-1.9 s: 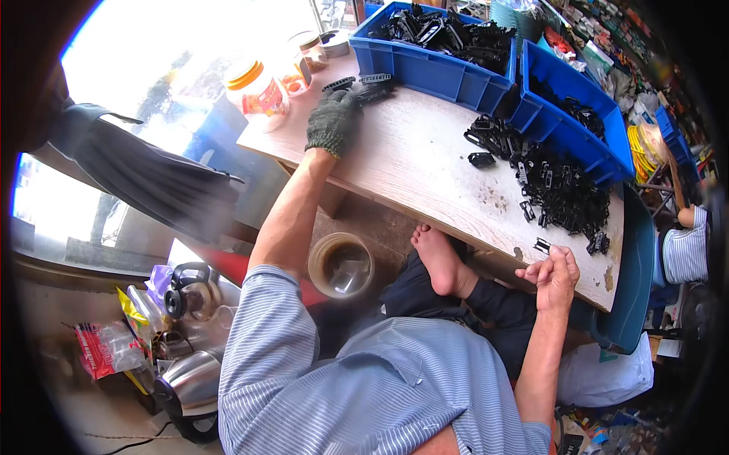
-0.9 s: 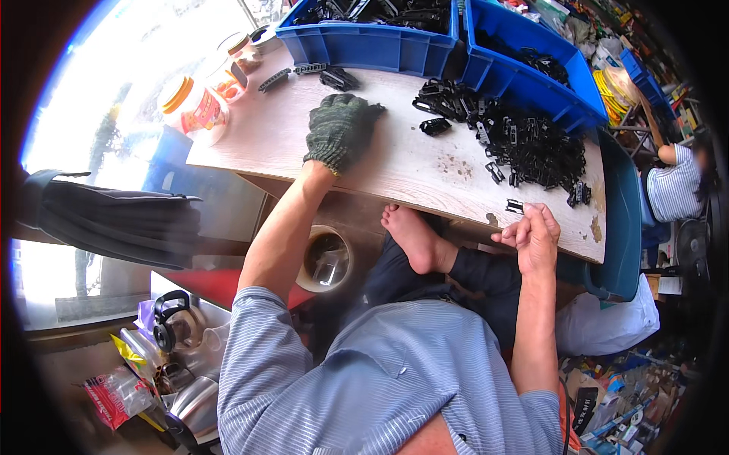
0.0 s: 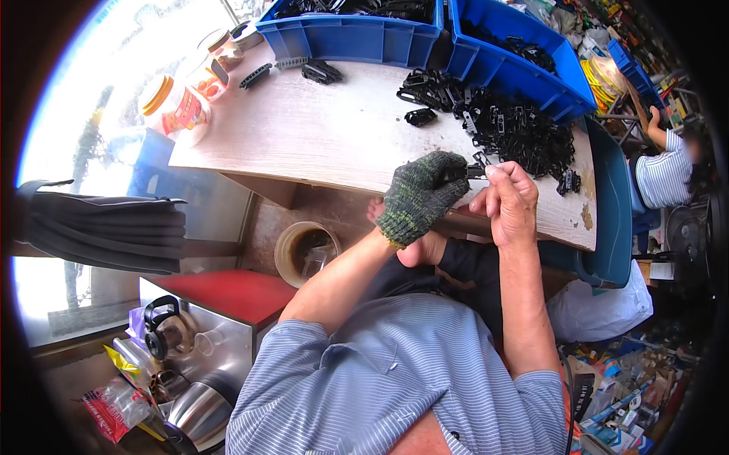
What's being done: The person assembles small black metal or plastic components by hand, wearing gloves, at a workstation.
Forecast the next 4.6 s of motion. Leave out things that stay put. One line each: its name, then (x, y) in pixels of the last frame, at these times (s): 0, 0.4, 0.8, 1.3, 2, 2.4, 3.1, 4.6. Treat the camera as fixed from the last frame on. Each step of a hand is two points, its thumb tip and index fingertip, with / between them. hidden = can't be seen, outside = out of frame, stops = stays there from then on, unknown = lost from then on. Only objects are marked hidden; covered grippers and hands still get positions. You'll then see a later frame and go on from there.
long black plastic piece: (465, 173) (463, 178) (459, 170) (446, 156) (454, 132) (435, 123) (449, 113) (466, 173)
left hand: (461, 186)/(457, 162) (462, 190)/(459, 163) (457, 173)/(453, 161) (451, 170)/(442, 154) (459, 143)/(448, 128) (446, 130)/(434, 118) (454, 127)/(443, 106) (457, 175)/(452, 164)
right hand: (491, 168)/(492, 178) (479, 172)/(483, 182) (480, 156)/(484, 160) (468, 129)/(475, 131) (479, 131)/(480, 138) (484, 131)/(486, 139) (475, 134)/(474, 143) (478, 162)/(477, 176)

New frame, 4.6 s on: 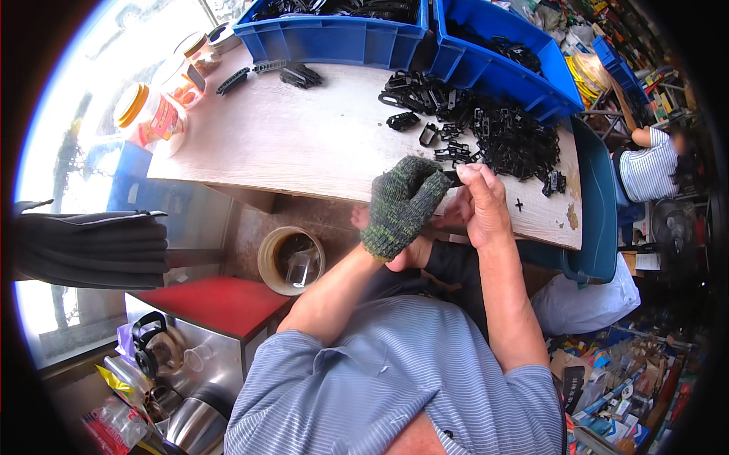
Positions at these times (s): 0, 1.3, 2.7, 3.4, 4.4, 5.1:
long black plastic piece: (232, 81) (232, 81) hidden hidden (286, 130) (449, 174)
left hand: (441, 180)/(435, 169) (453, 155)/(447, 149) (251, 82)/(245, 85) (254, 113)/(251, 110) (287, 133)/(275, 128) (440, 190)/(440, 168)
right hand: (463, 166)/(461, 181) (529, 176)/(523, 171) (476, 178)/(477, 188) (477, 178)/(477, 188) (478, 178)/(477, 186) (475, 168)/(476, 175)

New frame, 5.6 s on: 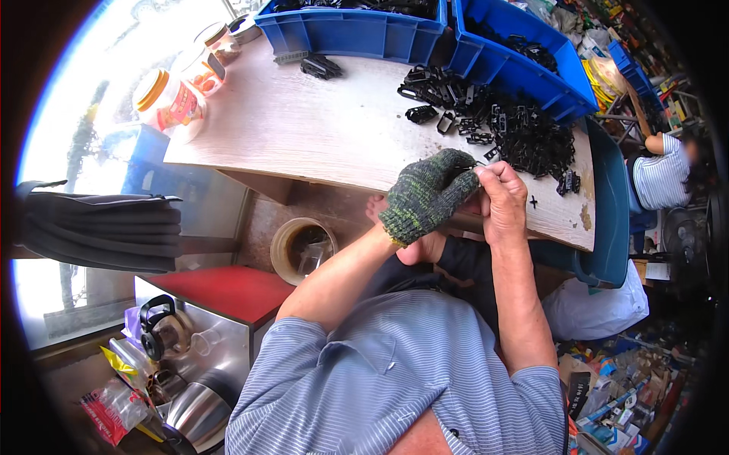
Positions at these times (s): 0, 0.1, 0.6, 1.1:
long black plastic piece: (467, 171) (467, 170) (408, 140) (410, 141)
left hand: (468, 185)/(467, 163) (467, 181)/(466, 164) (411, 152)/(402, 133) (415, 156)/(406, 133)
right hand: (479, 166)/(483, 176) (479, 164)/(483, 175) (443, 132)/(449, 128) (451, 132)/(453, 135)

